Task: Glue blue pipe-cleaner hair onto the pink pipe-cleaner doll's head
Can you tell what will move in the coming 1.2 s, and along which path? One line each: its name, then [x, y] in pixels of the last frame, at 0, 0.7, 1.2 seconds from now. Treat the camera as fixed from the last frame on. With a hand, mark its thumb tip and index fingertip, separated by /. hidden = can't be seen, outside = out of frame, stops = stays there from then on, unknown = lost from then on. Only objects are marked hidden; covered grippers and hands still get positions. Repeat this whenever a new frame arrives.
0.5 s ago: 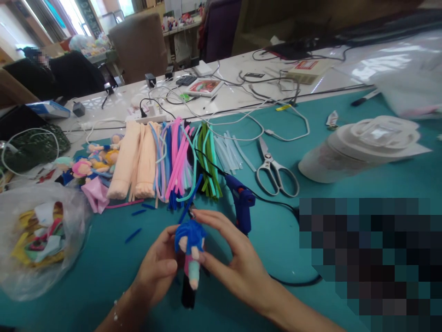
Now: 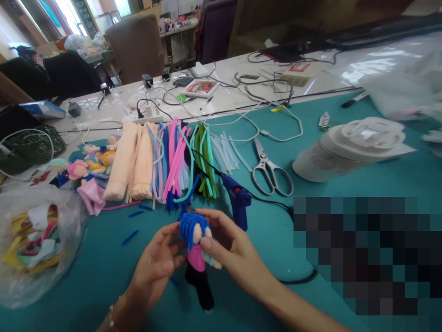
pink pipe-cleaner doll with blue hair: [196, 255] [201, 276] [196, 279]
left hand: [171, 257]/[180, 225] [190, 268]/[179, 227] [185, 268]/[176, 234]
right hand: [198, 234]/[194, 212] [195, 240]/[194, 240] [192, 242]/[197, 249]

